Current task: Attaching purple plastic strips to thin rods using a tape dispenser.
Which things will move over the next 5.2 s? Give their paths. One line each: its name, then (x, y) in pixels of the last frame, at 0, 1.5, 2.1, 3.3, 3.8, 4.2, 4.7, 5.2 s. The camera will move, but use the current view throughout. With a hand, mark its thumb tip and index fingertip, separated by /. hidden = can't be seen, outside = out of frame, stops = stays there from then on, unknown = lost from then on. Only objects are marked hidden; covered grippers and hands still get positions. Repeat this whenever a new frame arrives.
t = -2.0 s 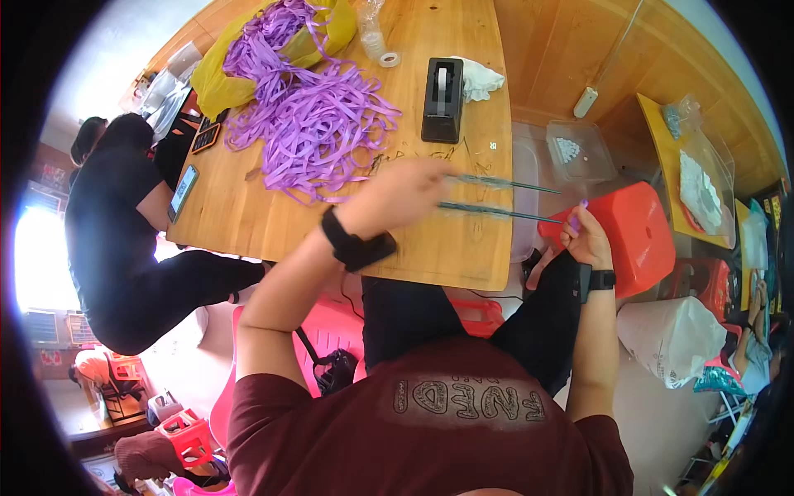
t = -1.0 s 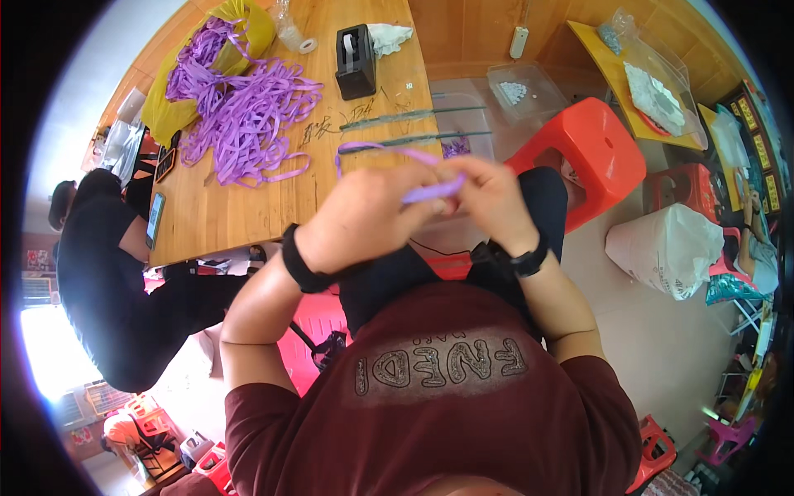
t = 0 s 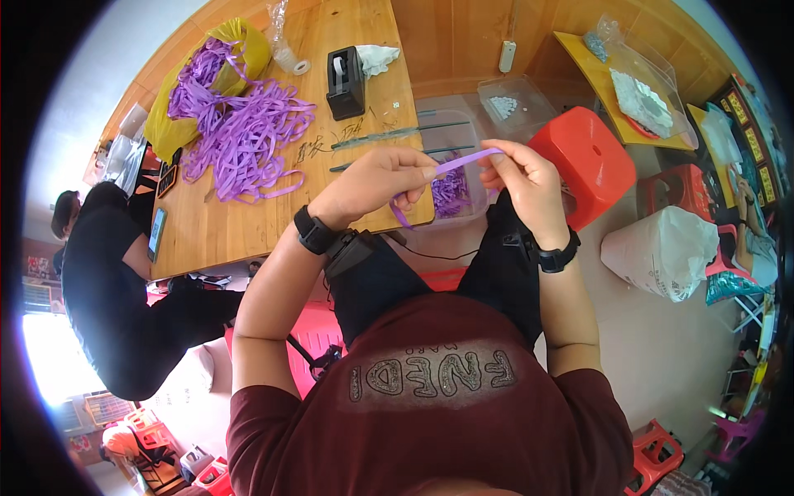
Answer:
purple plastic strip: (453, 164) (445, 142) (443, 186) (446, 196) (447, 199) (440, 193) (455, 206) (453, 198)
left hand: (430, 169)/(440, 176) (432, 142)/(441, 128) (429, 141)/(434, 128) (444, 255)/(444, 244) (455, 256)/(452, 263) (450, 242)/(451, 254) (455, 270)/(464, 271) (452, 276)/(460, 269)
right hand: (494, 157)/(484, 144) (445, 134)/(438, 127) (447, 238)/(444, 246) (449, 265)/(445, 270) (463, 249)/(459, 249) (456, 271)/(458, 264) (457, 305)/(457, 306) (462, 287)/(451, 270)

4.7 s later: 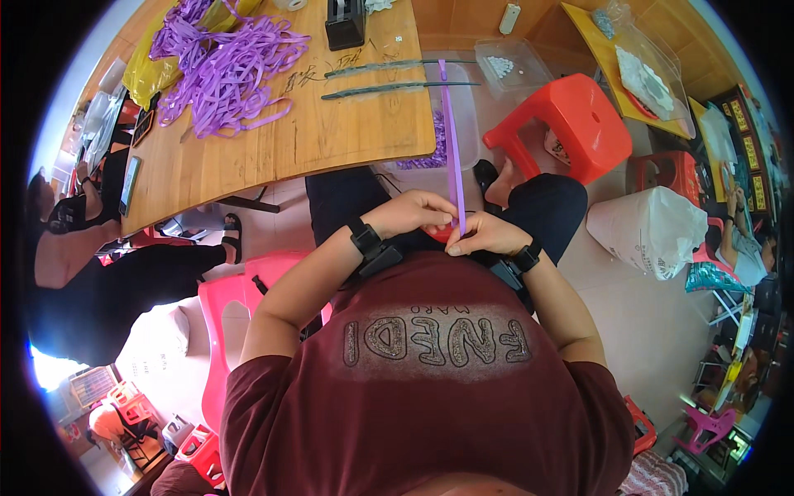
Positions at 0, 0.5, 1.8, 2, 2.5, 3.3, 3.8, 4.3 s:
purple plastic strip: (453, 146) (451, 138) (454, 152) (453, 151) (445, 35) (449, 84) (443, 98) (451, 116)
left hand: (448, 213)/(457, 216) (444, 220)/(452, 214) (453, 265)/(480, 245) (448, 272)/(482, 244) (394, 31)/(407, 17) (437, 67)/(440, 67) stops
right hand: (450, 250)/(448, 252) (458, 230)/(445, 212) (463, 123)/(460, 110) (468, 194)/(446, 181) outside (455, 65)/(450, 68) (445, 136)/(447, 140) (454, 181)/(447, 167)

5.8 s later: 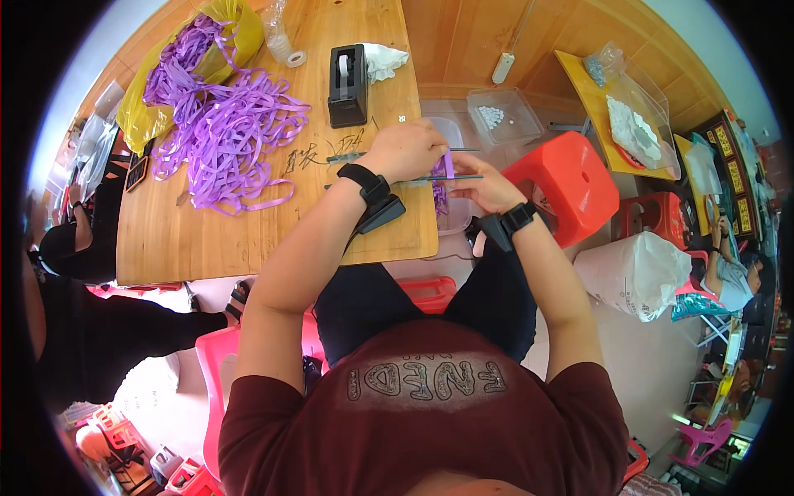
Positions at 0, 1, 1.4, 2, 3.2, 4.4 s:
piece of clear tape: hidden hidden (348, 81) (342, 97) hidden hidden
left hand: (441, 150)/(440, 149) (452, 174)/(448, 192) (452, 181)/(443, 206) (458, 186)/(451, 202) (453, 183)/(450, 195) (451, 183)/(448, 195)
right hand: (451, 177)/(440, 162) (460, 177)/(462, 191) (348, 81)/(356, 87) (347, 104)/(354, 111) (455, 163)/(477, 158) (471, 156)/(441, 158)

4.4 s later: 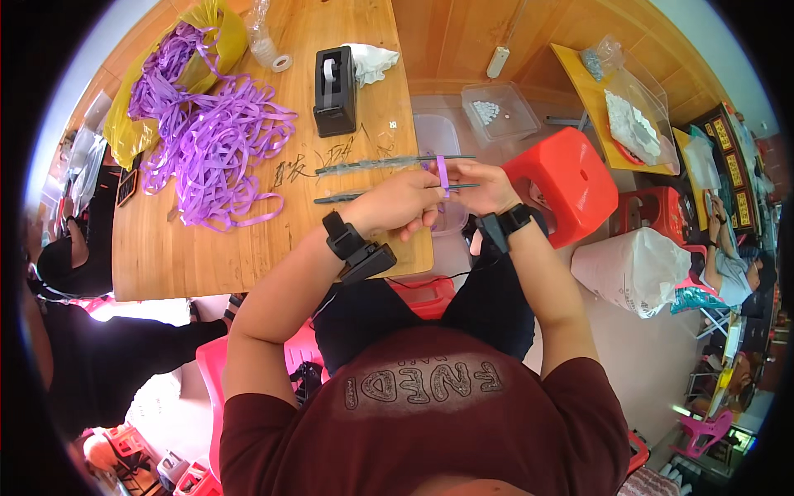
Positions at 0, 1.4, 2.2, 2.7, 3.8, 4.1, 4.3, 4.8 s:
purple plastic strip: hidden hidden hidden hidden (262, 225) (380, 255) (405, 240) (528, 228)
left hand: (444, 193)/(441, 205) (444, 194)/(441, 205) (442, 195)/(439, 206) (446, 194)/(450, 201) (335, 251)/(329, 244) (366, 287)/(357, 274) (366, 289)/(366, 280) (468, 259)/(474, 258)
right hand: (464, 162)/(434, 164) (447, 168)/(452, 188) (436, 170)/(415, 175) (454, 164)/(437, 171) (408, 236)/(396, 207) (373, 245)/(353, 227) (453, 191)/(433, 173) (583, 200)/(577, 177)

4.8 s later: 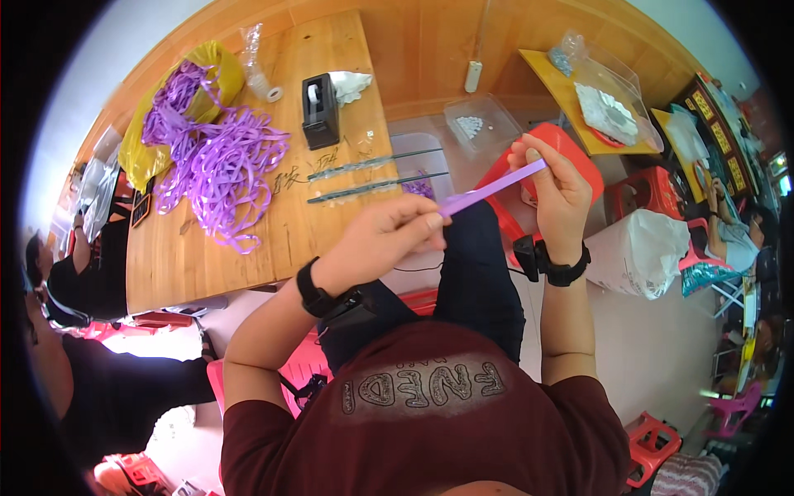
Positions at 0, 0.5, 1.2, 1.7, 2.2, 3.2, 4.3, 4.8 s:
purple plastic strip: (486, 190) (467, 177) (419, 182) (424, 218) (426, 225) (431, 237) (414, 138) (416, 159)
left hand: (436, 223)/(445, 226) (480, 231)/(480, 216) (411, 173)/(417, 153) (408, 175)/(414, 160) (432, 277)/(433, 275) (447, 304)/(442, 305) (395, 127)/(395, 119) (419, 154)/(415, 153)
right hand: (532, 157)/(524, 140) (443, 143)/(430, 135) (411, 208)/(413, 216) (423, 275)/(424, 280) (426, 303)/(422, 308) (416, 180)/(410, 185) (410, 103)/(400, 99) (405, 137)/(406, 134)

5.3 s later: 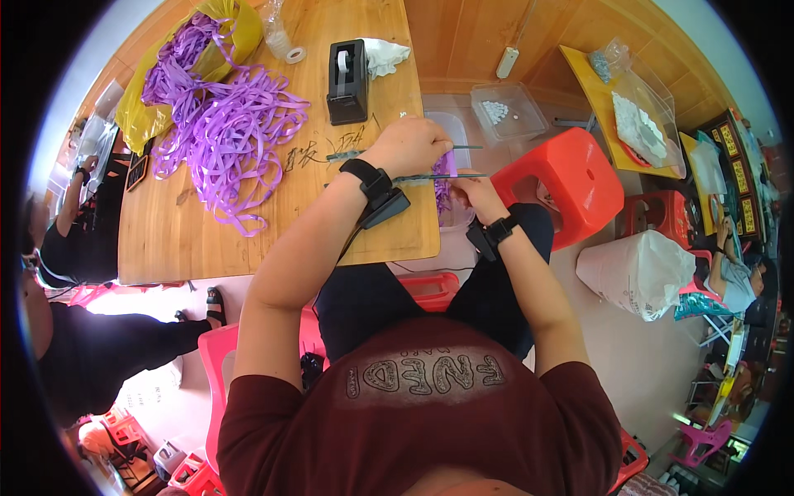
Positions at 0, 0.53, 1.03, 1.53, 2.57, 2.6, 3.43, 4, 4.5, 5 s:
purple plastic strip: (448, 165) (449, 162) (452, 162) (452, 162) (451, 197) (451, 197) (455, 201) (463, 144) (449, 142) (449, 142)
left hand: (446, 147)/(443, 149) (445, 145)/(443, 148) (448, 145)/(446, 148) (447, 145)/(445, 148) (443, 145)/(439, 143) (443, 145)/(440, 143) (440, 151)/(446, 143) (433, 136)/(438, 131) (432, 131)/(431, 129) (439, 140)/(440, 137)
right hand: (451, 178)/(445, 184) (428, 180)/(438, 174) (437, 167)/(447, 160) (442, 161)/(451, 154) (448, 255)/(445, 250) (448, 256)/(445, 251) (455, 266)/(450, 259) (476, 128)/(469, 111) (447, 124)/(442, 118) (445, 124)/(442, 119)

